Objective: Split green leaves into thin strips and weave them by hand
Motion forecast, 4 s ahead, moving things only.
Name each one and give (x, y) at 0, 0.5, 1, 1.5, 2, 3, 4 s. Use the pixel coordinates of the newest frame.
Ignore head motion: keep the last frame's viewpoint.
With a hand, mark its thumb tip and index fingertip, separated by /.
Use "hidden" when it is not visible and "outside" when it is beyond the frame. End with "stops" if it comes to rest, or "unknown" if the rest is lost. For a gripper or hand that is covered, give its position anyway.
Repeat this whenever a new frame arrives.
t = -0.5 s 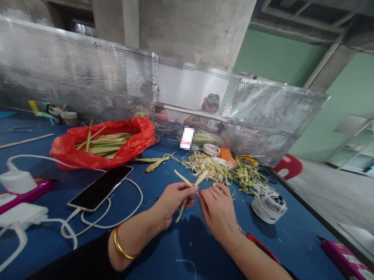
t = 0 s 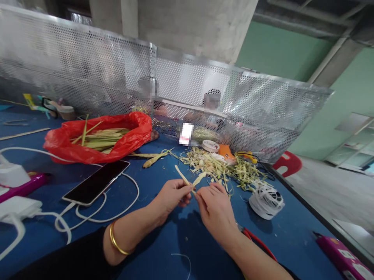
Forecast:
crossed woven leaf strips: (192, 187) (191, 189) (194, 192) (198, 198) (191, 187) (197, 196) (199, 195)
left hand: (198, 186)/(194, 191) (199, 187)/(195, 189) (199, 183)/(198, 196) (206, 198)/(204, 205) (197, 181)/(196, 190) (200, 197)/(198, 199) (203, 197)/(203, 196)
right hand: (199, 194)/(199, 205) (197, 196)/(195, 206) (205, 183)/(206, 195) (205, 184)/(206, 196) (201, 185)/(200, 198) (205, 184)/(203, 190) (203, 184)/(203, 194)

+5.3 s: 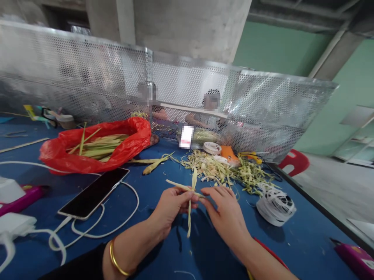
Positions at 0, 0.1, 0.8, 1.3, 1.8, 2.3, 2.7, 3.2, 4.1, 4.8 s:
crossed woven leaf strips: (192, 192) (193, 190) (195, 191) (206, 187) (198, 196) (199, 196) (197, 202) (198, 202) (198, 202) (199, 197)
left hand: (195, 190)/(194, 189) (197, 192)/(194, 188) (201, 193)/(196, 187) (179, 184)/(181, 177) (202, 192)/(202, 194) (203, 193)/(206, 195) (205, 198)/(205, 205) (207, 202)/(205, 207) (200, 201)/(200, 209) (204, 197)/(207, 194)
right hand: (203, 197)/(201, 194) (204, 197)/(201, 199) (202, 196)/(199, 198) (215, 188)/(210, 192) (209, 192)/(203, 194) (212, 193)/(205, 195) (211, 195)/(204, 200) (211, 197)/(205, 200) (207, 206)/(203, 207) (205, 202)/(201, 205)

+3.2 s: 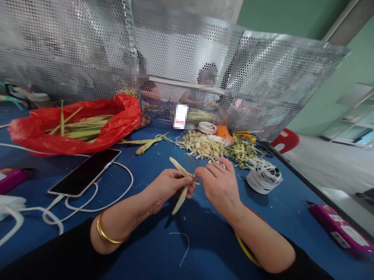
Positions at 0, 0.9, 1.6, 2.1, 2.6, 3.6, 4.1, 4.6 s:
crossed woven leaf strips: (189, 179) (189, 178) (190, 174) (188, 173) (192, 174) (188, 170) (192, 177) (187, 170)
left hand: (198, 178)/(196, 183) (191, 178)/(192, 185) (195, 174)/(198, 171) (195, 173)/(195, 171) (196, 175)/(198, 174) (193, 175)/(193, 171) (203, 181)/(201, 179) (192, 173)/(192, 173)
right hand: (202, 173)/(196, 176) (197, 182)/(193, 183) (195, 178)/(192, 181) (185, 193)/(180, 193) (197, 173)/(197, 179) (193, 181)/(185, 180) (199, 174)/(196, 177) (195, 178)/(193, 176)

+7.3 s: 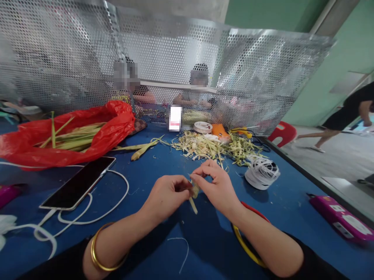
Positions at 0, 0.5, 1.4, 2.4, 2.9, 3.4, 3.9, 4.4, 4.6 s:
crossed woven leaf strips: (193, 191) (197, 198) (190, 185) (176, 166) (179, 168) (181, 172) (183, 173) (183, 177) (190, 191)
left hand: (193, 193)/(193, 196) (199, 202)/(197, 209) (196, 185)/(195, 195) (184, 170)/(186, 166) (186, 170)/(186, 174) (186, 170)/(185, 170) (185, 172)/(184, 174) (191, 177)/(189, 182) (198, 190)/(196, 197)
right hand: (194, 175)/(193, 180) (195, 172)/(195, 176) (194, 174)/(195, 181) (184, 178)/(182, 187) (180, 187)/(183, 199) (180, 191)/(184, 206) (187, 178)/(190, 189) (192, 177)/(190, 177) (190, 178)/(189, 180)

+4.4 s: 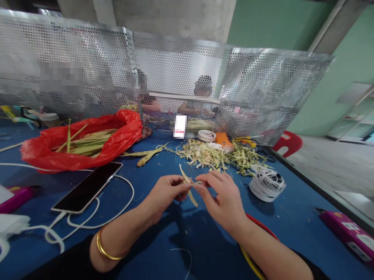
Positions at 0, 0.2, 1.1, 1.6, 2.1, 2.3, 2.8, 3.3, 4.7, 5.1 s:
crossed woven leaf strips: (189, 184) (195, 200) (197, 198) (197, 199) (189, 177) (191, 180) (189, 179) (189, 182) (191, 187) (194, 194)
left hand: (196, 185)/(194, 190) (203, 198)/(201, 206) (202, 194)/(205, 204) (204, 194)/(199, 207) (193, 181)/(194, 174) (197, 183)/(195, 175) (192, 178)/(191, 173) (193, 178)/(193, 177) (199, 185)/(196, 194) (201, 189)/(200, 201)
right hand: (197, 185)/(195, 185) (195, 186)/(194, 188) (204, 173)/(202, 176) (199, 178)/(199, 186) (192, 186)/(193, 192) (187, 192)/(188, 196) (189, 196)/(194, 205) (187, 195)/(193, 205) (201, 181)/(203, 189) (198, 180)/(200, 190)

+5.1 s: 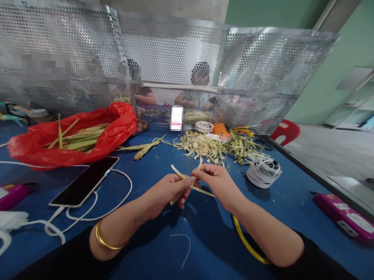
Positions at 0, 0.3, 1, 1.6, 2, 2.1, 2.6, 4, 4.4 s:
crossed woven leaf strips: (191, 184) (194, 191) (195, 194) (189, 177) (188, 176) (188, 175) (189, 170) (188, 175) (183, 169)
left hand: (198, 179)/(197, 190) (200, 188)/(198, 195) (203, 193)/(193, 205) (189, 167)/(195, 179) (192, 173)/(192, 177) (190, 170)/(192, 174) (193, 173)/(190, 166) (191, 172)/(190, 170) (189, 171)/(187, 166)
right hand: (194, 170)/(197, 180) (196, 171)/(200, 180) (193, 179)/(195, 183) (204, 163)/(204, 172) (194, 179)/(197, 189) (197, 176)/(196, 180) (184, 184)/(186, 191) (199, 165)/(198, 170) (183, 187)/(183, 196)

